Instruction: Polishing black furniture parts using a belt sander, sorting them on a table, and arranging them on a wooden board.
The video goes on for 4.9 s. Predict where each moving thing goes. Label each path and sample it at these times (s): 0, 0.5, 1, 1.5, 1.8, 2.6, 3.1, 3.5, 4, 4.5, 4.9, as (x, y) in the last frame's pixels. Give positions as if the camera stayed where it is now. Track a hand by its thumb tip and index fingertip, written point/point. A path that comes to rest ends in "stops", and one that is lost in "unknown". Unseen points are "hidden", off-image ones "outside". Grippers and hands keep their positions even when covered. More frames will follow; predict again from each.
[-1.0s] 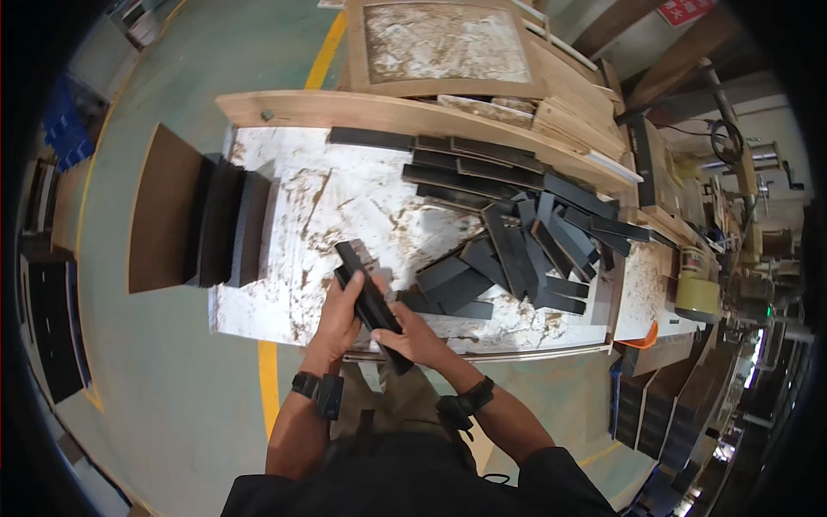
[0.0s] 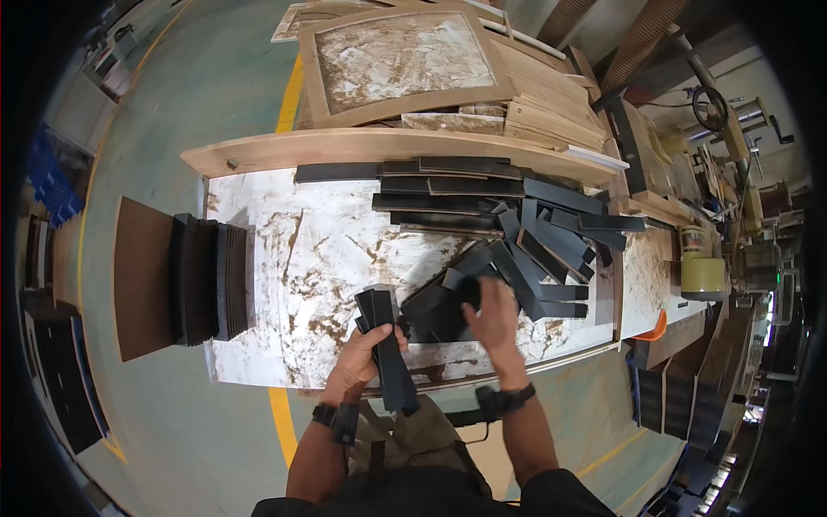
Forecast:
bundle of black strips: (386, 349) (374, 345) (329, 353) (242, 345) (204, 277) stops
small bunch of black strips: hidden hidden hidden hidden hidden hidden hidden (444, 279) (420, 293) (365, 301) (338, 308)
black strip: hidden hidden hidden hidden hidden hidden hidden hidden (427, 292) (396, 300) hidden
black strip: hidden hidden hidden hidden hidden hidden hidden (450, 322) (450, 322) (450, 322) (410, 335)
left hand: (389, 329)/(394, 324) (381, 322)/(394, 316) (342, 332)/(349, 314) (239, 313)/(273, 304) (250, 367)/(253, 361) (203, 336)/(214, 313) (238, 355)/(252, 346) (413, 321)/(402, 297) (421, 323)/(415, 315) (370, 323)/(380, 319) (350, 319)/(358, 325)
right hand: (469, 303)/(482, 281) (420, 328)/(411, 329) (347, 350)/(345, 328) (274, 347)/(274, 315) (228, 273)/(253, 250) (225, 207)/(228, 223) (310, 269)/(310, 261) (479, 323)/(484, 316) (430, 316)/(435, 308) (403, 311)/(397, 303) (431, 347)/(425, 322)

